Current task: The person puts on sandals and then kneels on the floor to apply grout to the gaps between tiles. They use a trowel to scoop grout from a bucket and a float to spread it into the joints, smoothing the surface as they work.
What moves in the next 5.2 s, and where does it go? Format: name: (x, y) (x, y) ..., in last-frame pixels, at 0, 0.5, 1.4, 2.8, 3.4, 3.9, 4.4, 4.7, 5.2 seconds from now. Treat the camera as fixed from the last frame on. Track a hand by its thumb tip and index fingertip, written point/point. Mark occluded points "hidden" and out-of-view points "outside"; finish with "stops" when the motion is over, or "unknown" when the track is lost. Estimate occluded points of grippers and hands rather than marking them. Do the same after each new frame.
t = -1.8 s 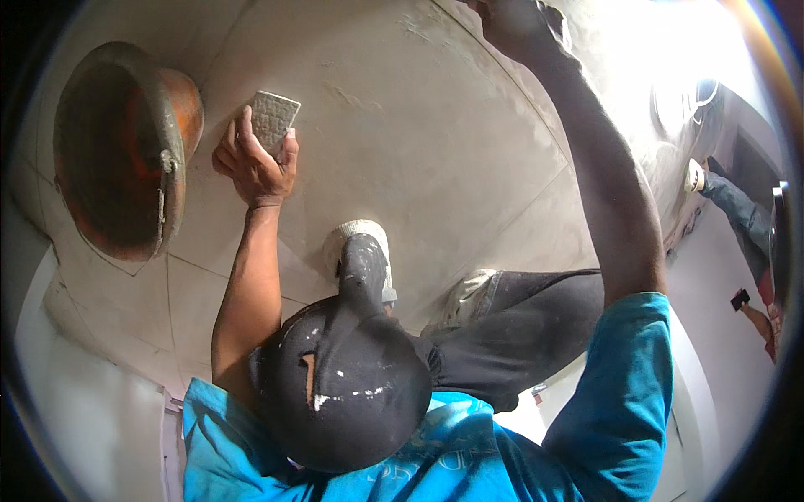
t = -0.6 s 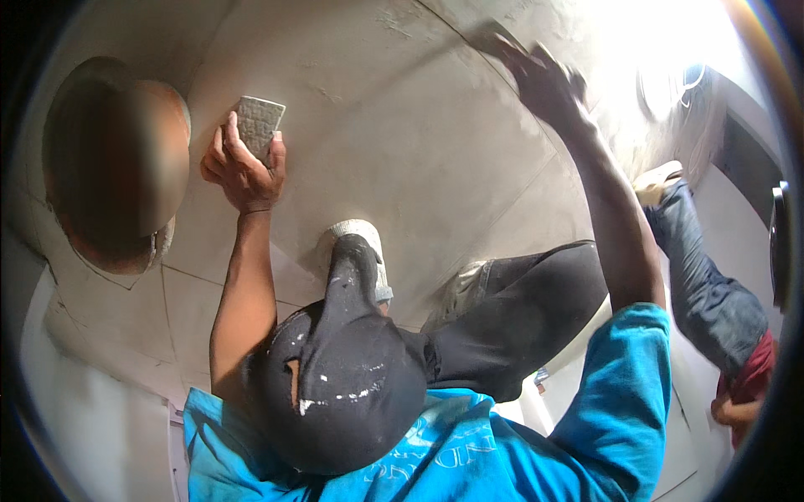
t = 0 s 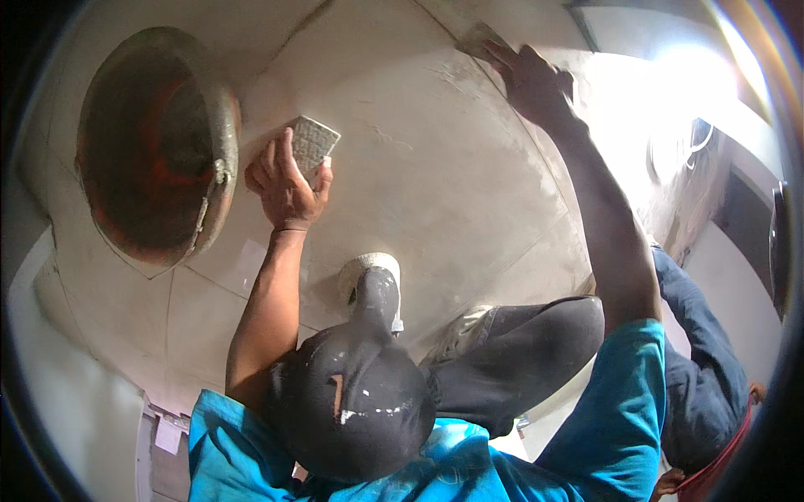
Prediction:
metal putty knife (trowel): (485, 45) (504, 75) (530, 126) (433, 68) (417, 51) (407, 40) (415, 138) (505, 214) (474, 147)
small square grout float pad: (312, 147) (311, 149) (307, 146) (305, 152) (307, 148) (305, 148) (308, 150) (286, 144) (331, 176)
left hand: (327, 162)/(291, 130) (329, 165)/(291, 132) (322, 158)/(286, 129) (321, 164)/(284, 134) (323, 162)/(286, 130) (323, 161)/(284, 131) (323, 163)/(286, 131) (308, 159)/(272, 128) (345, 204)/(313, 132)
right hand: (493, 58)/(483, 39) (449, 8)/(447, 0) (540, 152)/(536, 123) (447, 60)/(440, 53) (428, 44)/(426, 38) (417, 34)/(411, 28) (433, 157)/(439, 154) (510, 242)/(516, 224) (479, 182)/(486, 158)

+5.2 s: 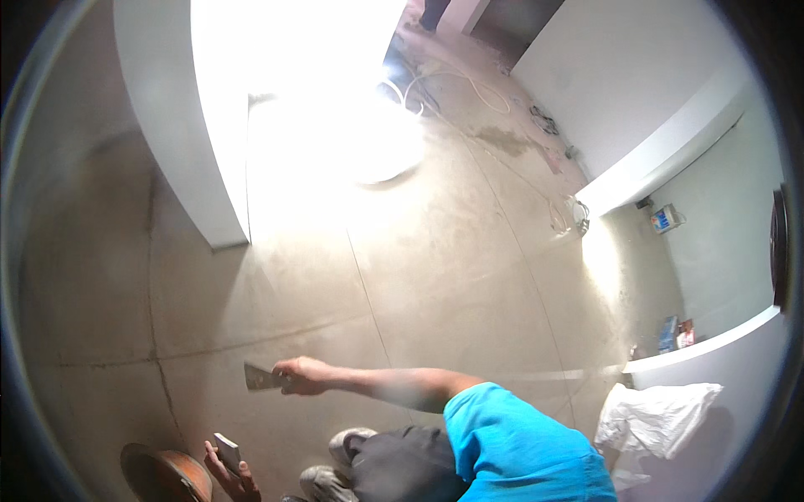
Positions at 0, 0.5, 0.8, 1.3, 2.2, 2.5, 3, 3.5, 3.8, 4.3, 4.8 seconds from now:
metal putty knife (trowel): (264, 378) (305, 378) (279, 376) (222, 368) (244, 413) (209, 375) (209, 376) (207, 381) (203, 384) (202, 391) (206, 390)
small square grout float pad: (227, 453) (187, 436) (230, 394) (226, 387) (263, 391) (307, 357) (333, 385) (361, 368) (438, 265) (490, 75) (488, 56)
left hand: (241, 460)/(206, 442) (204, 439)/(182, 416) (232, 399)/(225, 384) (218, 388)/(216, 373) (238, 398)/(237, 381) (229, 399)/(219, 384) (223, 403)/(200, 383) (224, 403)/(215, 398) (220, 407)/(214, 403) (220, 410)/(214, 405) (229, 414)/(219, 411)
right hand: (289, 386)/(281, 371) (320, 384)/(311, 369) (257, 403)/(246, 382) (261, 414)/(240, 384) (273, 399)/(257, 375) (307, 369)/(301, 346) (339, 398)/(332, 384) (366, 375)/(367, 360) (439, 278)/(459, 252) (516, 90)/(524, 79) (504, 81)/(490, 62)

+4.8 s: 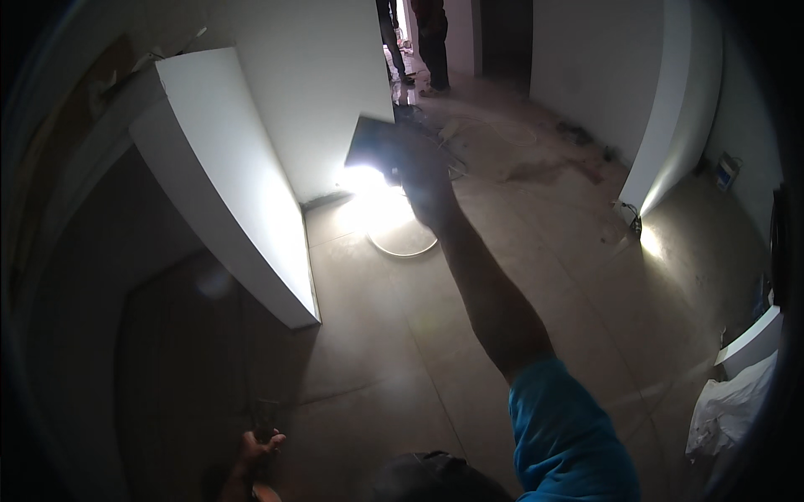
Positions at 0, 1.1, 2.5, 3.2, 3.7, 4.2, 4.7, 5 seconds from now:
metal putty knife (trowel): (265, 419) (268, 421) hidden hidden hidden (235, 494) (256, 475) (263, 465)
small square grout float pad: (374, 149) (383, 456) (415, 435) (417, 430) (418, 429) (403, 435) (269, 452) (275, 446)
left hand: (280, 437)/(274, 436) (275, 439)/(254, 431) outside (251, 499)/(248, 494) (257, 492)/(249, 486) outside (251, 489)/(242, 472) (255, 478)/(250, 461)
right hand: (390, 162)/(383, 150) (388, 453)/(381, 456) (415, 429)/(419, 428) (418, 427)/(425, 428) (420, 428)/(427, 427) (403, 429)/(406, 429) (271, 445)/(269, 445) (278, 440)/(272, 440)

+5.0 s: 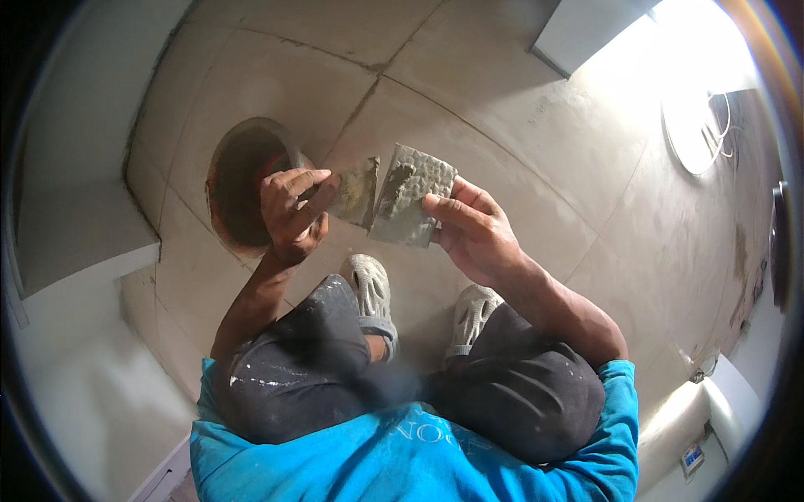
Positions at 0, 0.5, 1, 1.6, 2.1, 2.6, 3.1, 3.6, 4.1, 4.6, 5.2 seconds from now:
metal putty knife (trowel): (350, 193) (359, 213) (286, 203) (303, 242) (316, 227) (308, 222) (298, 218) (279, 238) (281, 246) (261, 290) (245, 260)
small square grout float pad: (412, 196) (455, 219) (595, 233) (615, 239) (607, 229) (580, 220) (609, 236) (539, 200) (489, 158) (442, 121) (582, 226)
left hand: (317, 199)/(339, 178) (353, 217)/(360, 227) (279, 211)/(287, 215) (306, 249)/(300, 248) (318, 226)/(315, 229) (310, 219)/(308, 218) (298, 220)/(297, 215) (280, 236)/(276, 229) (285, 248)/(278, 249) (256, 288)/(249, 285) (247, 266)/(239, 240)
right hand: (432, 197)/(410, 178) (470, 217)/(449, 201) (595, 241)/(596, 229) (617, 243)/(619, 236) (606, 243)/(612, 229) (579, 231)/(589, 220) (597, 238)/(609, 226) (549, 214)/(551, 198) (501, 170)/(501, 158) (460, 135)/(445, 129) (595, 231)/(587, 220)

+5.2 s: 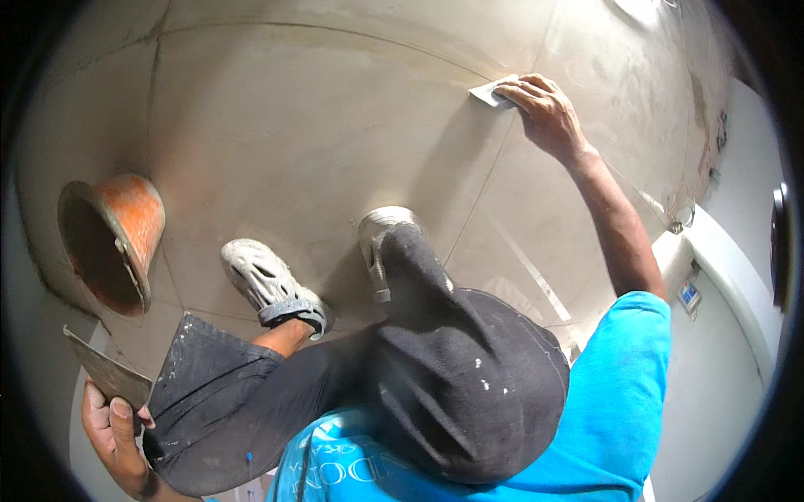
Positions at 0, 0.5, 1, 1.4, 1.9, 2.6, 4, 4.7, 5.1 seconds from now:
metal putty knife (trowel): (112, 375) (109, 363) (108, 357) (105, 347) (107, 345) (100, 303) (110, 316) (134, 366) (164, 362)
small square grout float pad: (495, 93) (543, 98) (532, 91) (556, 101) (556, 108) (581, 121) (529, 107) (296, 26) (236, 63)
left hand: (111, 394)/(101, 351) (104, 380)/(97, 338) (105, 372)/(104, 330) (102, 364)/(104, 327) (106, 362)/(107, 326) (99, 328)/(101, 294) (109, 346)/(119, 318) (145, 379)/(149, 367) (173, 372)/(181, 367)
right hand: (517, 95)/(501, 84) (532, 109)/(538, 96) (534, 110)/(538, 92) (546, 117)/(555, 105) (548, 117)/(551, 116) (577, 143)/(584, 129) (530, 113)/(537, 109) (312, 44)/(303, 32) (248, 72)/(241, 56)

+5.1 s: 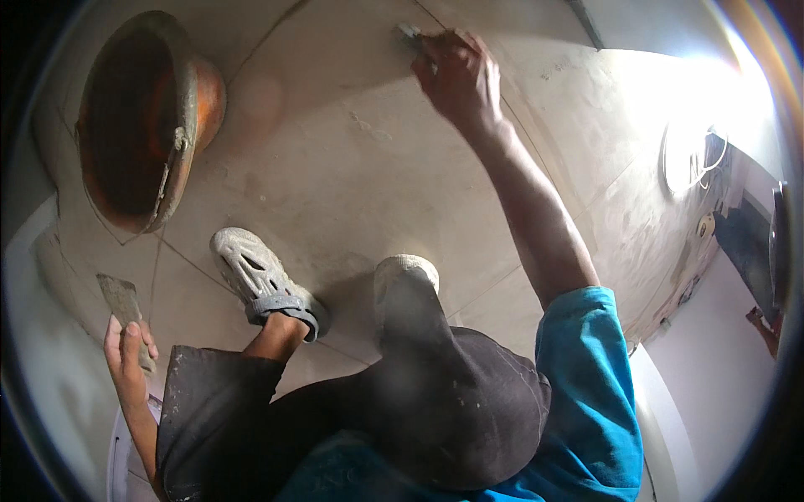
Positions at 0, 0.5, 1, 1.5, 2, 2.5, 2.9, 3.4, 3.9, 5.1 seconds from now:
metal putty knife (trowel): (123, 305) (154, 303) (142, 286) (143, 256) (175, 225) (187, 225) (156, 214) (380, 270) (368, 345) hidden
small square grout float pad: (416, 41) (504, 123) (558, 193) (552, 174) (594, 251) (574, 211) (581, 276) (616, 214) (533, 237) (614, 215)
left hand: (131, 324)/(141, 321) (161, 322)/(167, 309) (146, 308)/(151, 304) (151, 288)/(152, 279) (175, 267)/(183, 242) (186, 269)/(197, 236) (175, 280)/(172, 227) (342, 312)/(328, 312) (314, 368)/(308, 357) unknown
right hand: (420, 60)/(425, 40) outside (578, 198)/(563, 191) (568, 174)/(552, 163) (585, 271)/(591, 259) (556, 227)/(566, 219) (573, 278)/(582, 271) (594, 260)/(646, 224) (583, 271)/(588, 243) (623, 227)/(624, 219)

